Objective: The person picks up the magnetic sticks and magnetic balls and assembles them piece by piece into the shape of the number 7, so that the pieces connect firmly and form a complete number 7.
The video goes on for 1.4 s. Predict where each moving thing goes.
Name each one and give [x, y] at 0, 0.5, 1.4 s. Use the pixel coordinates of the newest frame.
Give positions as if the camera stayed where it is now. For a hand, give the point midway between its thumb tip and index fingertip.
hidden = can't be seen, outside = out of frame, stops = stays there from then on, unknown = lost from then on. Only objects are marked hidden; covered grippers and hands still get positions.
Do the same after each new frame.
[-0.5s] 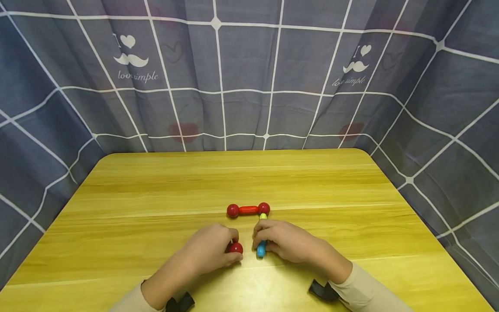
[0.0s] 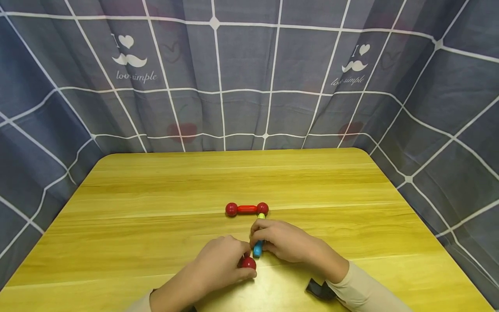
left hand: [247, 273] [252, 275] [225, 216]

